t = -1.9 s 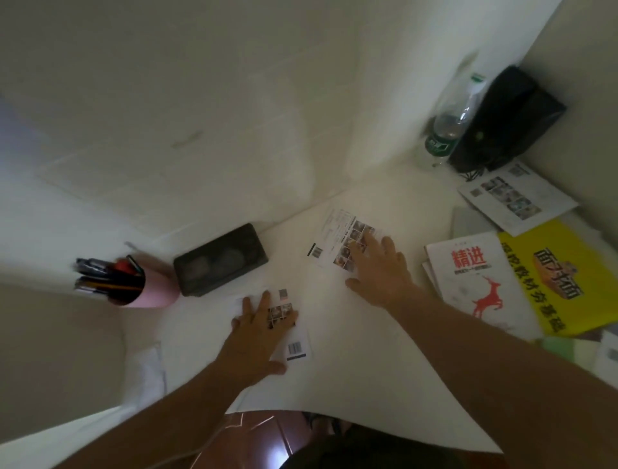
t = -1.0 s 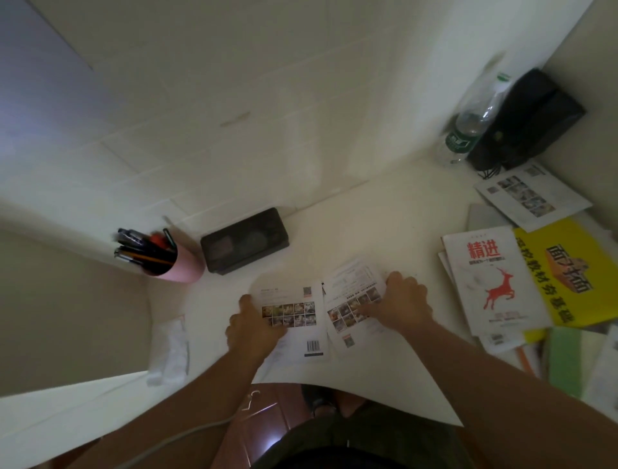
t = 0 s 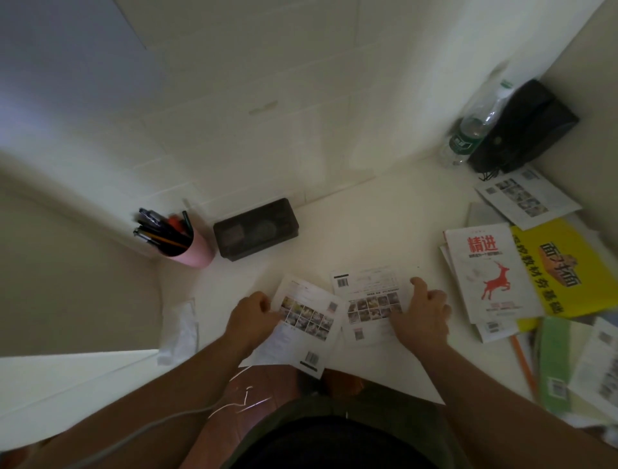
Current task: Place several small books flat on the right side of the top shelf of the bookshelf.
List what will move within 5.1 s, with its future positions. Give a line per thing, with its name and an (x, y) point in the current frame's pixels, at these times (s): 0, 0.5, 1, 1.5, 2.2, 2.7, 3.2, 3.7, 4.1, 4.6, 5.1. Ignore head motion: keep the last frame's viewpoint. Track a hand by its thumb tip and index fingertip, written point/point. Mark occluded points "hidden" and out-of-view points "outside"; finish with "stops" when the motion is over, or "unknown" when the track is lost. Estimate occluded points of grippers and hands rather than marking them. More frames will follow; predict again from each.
small picture book with tiger cover: (302, 324) (323, 332) (318, 308) (332, 292) (304, 299) (297, 294) (294, 291) (283, 291) (269, 250) hidden hidden
small picture book with boy and curtained bed cover: (371, 305) (374, 299) (374, 299) (374, 304) (375, 311) (376, 319) (347, 292) (335, 290) (328, 251) (318, 268) (356, 308)
left hand: (279, 313)/(268, 314) (320, 383)/(330, 351) (311, 301)/(316, 293) (301, 301)/(309, 291) (286, 319)/(288, 304) (283, 309)/(283, 297) (288, 301)/(292, 291) (279, 301)/(282, 289) (274, 271)/(290, 265) (297, 285)/(300, 268) (329, 318)/(330, 301)
right hand: (391, 310)/(413, 282) (344, 384)/(327, 325) (359, 301)/(363, 296) (357, 294)/(365, 264) (367, 310)/(373, 264) (390, 293)/(375, 273) (367, 268)/(380, 281) (365, 264)/(379, 279) (326, 290)/(320, 298) (351, 301)/(364, 267) (393, 327)/(381, 317)

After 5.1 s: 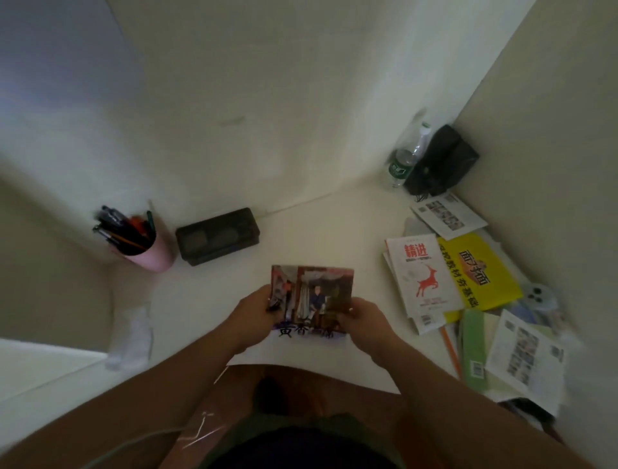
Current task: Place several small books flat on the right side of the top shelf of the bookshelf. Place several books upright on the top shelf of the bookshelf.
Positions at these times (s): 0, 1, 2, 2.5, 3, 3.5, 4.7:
small picture book with boy and curtained bed cover: (311, 302) hidden outside hidden hidden hidden hidden

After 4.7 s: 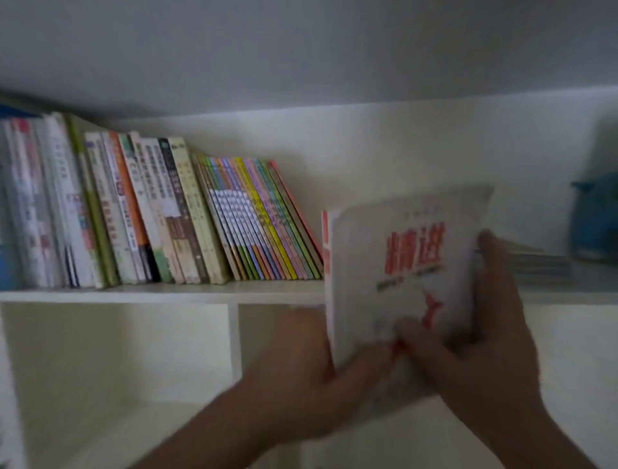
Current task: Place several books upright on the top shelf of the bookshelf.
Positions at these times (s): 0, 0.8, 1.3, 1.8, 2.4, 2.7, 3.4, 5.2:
white book with red deer: (406, 300) (303, 213) (320, 236) stops
left hand: (396, 340)/(400, 303) (315, 239)/(307, 197) (385, 411)/(392, 398) outside outside outside outside unknown
right hand: (433, 284)/(492, 207) (310, 252)/(305, 223) (473, 456)/(451, 416) outside outside outside outside unknown

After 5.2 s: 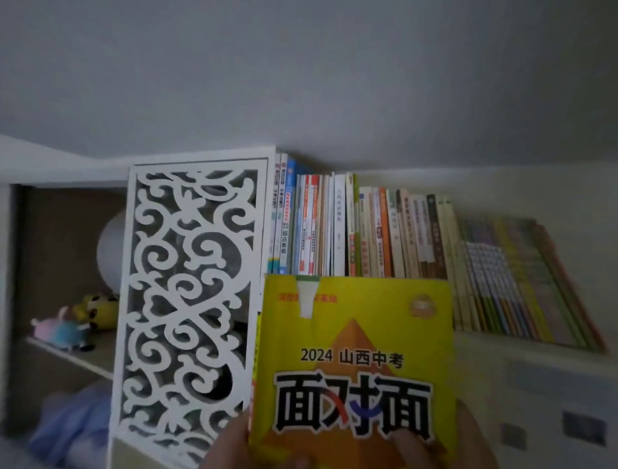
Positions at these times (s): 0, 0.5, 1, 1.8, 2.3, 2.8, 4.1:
large yellow workbook: hidden hidden (189, 247) (244, 230) (277, 244) (289, 236) (315, 192)

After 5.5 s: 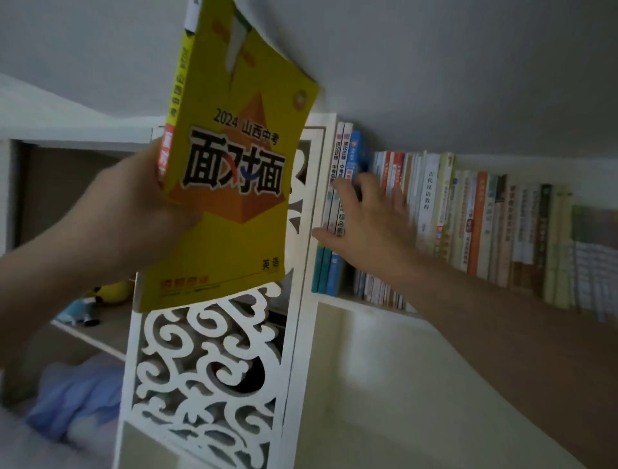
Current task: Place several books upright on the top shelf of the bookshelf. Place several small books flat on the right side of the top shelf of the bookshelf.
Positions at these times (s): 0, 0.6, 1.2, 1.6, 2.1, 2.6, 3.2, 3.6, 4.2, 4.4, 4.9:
large yellow workbook: (232, 174) (278, 195) (349, 200) (344, 178) (336, 201) (337, 182) (330, 165) (332, 214) (332, 214) (332, 214) hidden
bunch of tall blue and white books: (338, 208) (369, 216) (376, 210) (371, 210) (366, 212) (362, 214) (339, 207) (345, 205) (345, 205) (345, 205) hidden
left hand: (215, 198)/(221, 162) (257, 236)/(260, 186) (345, 232)/(339, 172) (345, 208)/(338, 161) (336, 205)/(337, 144) (347, 196)/(335, 161) (389, 194)/(382, 155) (418, 218)/(412, 168) (549, 250)/(530, 201) (595, 295)/(536, 242) outside
right hand: (316, 232)/(333, 183) (347, 251)/(363, 229) (344, 239)/(342, 200) (343, 230)/(350, 188) (341, 226)/(349, 178) (342, 245)/(361, 198) (358, 260)/(351, 224) outside outside outside outside

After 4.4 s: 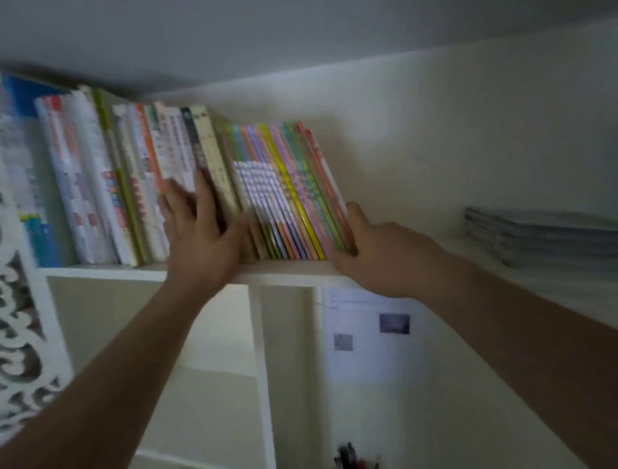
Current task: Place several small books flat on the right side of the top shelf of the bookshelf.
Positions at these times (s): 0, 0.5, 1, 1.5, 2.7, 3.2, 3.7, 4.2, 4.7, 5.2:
small picture book with gray wave cover: hidden outside outside outside outside outside outside outside (568, 219) hidden
left hand: (244, 211)/(200, 169) outside outside outside outside outside outside (535, 177)/(535, 156) (553, 225)/(522, 231) outside
right hand: (328, 246)/(345, 204) outside outside outside outside outside outside outside outside outside

